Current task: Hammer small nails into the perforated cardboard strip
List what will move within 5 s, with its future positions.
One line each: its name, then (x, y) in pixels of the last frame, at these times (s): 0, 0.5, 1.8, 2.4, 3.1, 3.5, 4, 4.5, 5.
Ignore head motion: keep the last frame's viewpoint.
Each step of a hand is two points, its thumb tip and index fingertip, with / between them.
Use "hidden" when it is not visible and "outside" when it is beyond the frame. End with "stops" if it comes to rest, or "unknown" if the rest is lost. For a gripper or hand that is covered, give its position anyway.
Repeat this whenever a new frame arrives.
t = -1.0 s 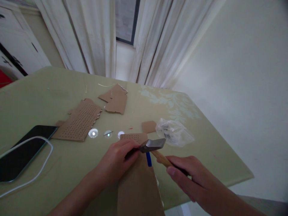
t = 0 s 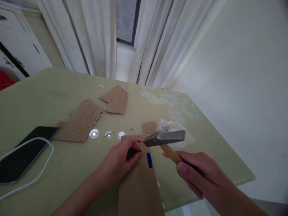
wooden-handled hammer: (173, 155) (172, 155) (173, 145) (161, 148) (159, 150) stops
small metal nail: (109, 134) (109, 134) hidden (111, 137) (143, 146) stops
left hand: (137, 153)/(141, 143) (139, 156)/(140, 134) (125, 139)/(124, 128) (109, 136)/(107, 139) (140, 149)/(142, 151) stops
right hand: (173, 164)/(174, 177) (169, 163)/(173, 178) (169, 141)/(162, 145) (157, 134)/(149, 133) (155, 136)/(147, 135) stops

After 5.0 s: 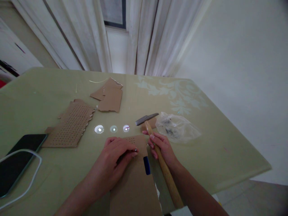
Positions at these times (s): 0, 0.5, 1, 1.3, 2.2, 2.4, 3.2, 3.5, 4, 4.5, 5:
wooden-handled hammer: (157, 149) (157, 149) (166, 144) (165, 158) (164, 166) (179, 165) (163, 164) (163, 166) (169, 164) (164, 169) (163, 170)
right hand: (150, 134)/(143, 133) (149, 135)/(142, 133) (164, 137)/(152, 134) (167, 168)/(166, 175) (170, 180)/(169, 184) (171, 177)/(168, 183) (165, 175)/(171, 187) (164, 177)/(163, 180) (165, 176)/(168, 185) (164, 180)/(165, 187) (164, 180)/(166, 186)

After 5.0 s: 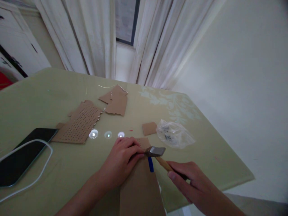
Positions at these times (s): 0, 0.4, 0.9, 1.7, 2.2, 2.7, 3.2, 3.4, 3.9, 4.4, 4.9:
wooden-handled hammer: (166, 166) (168, 166) (167, 167) (166, 167) (171, 165) (166, 169) (162, 167) (166, 164) (166, 169) (176, 164) (160, 152)
left hand: (141, 153)/(145, 155) (141, 152)/(145, 154) (140, 152)/(145, 154) (141, 152)/(145, 155) (139, 151)/(145, 154) (143, 155)/(147, 153) (143, 160)/(145, 143) (142, 160)/(145, 141) (143, 159)/(145, 140) (137, 148)/(139, 132) (133, 134)/(132, 128)
right hand: (168, 172)/(167, 181) (168, 173)/(166, 181) (167, 174)/(167, 184) (166, 173)/(170, 188) (170, 172)/(168, 184) (165, 174)/(168, 188) (163, 173)/(165, 186) (164, 172)/(164, 184) (163, 175)/(162, 184) (171, 159)/(162, 152) (150, 137)/(152, 132)

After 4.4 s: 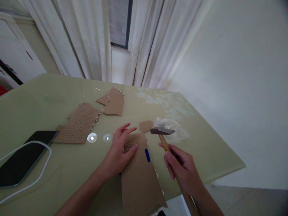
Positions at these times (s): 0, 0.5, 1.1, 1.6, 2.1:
wooden-handled hammer: (169, 154) (157, 148) (153, 147) (154, 151) (154, 151)
left hand: (134, 144)/(136, 130) (129, 131)/(129, 127) (125, 132)/(128, 130) (126, 138)/(127, 134) (124, 140)/(126, 135)
right hand: (165, 151)/(158, 146) (147, 135)/(149, 130) (153, 149)/(156, 141) (163, 175)/(165, 160) (162, 187)/(164, 172)

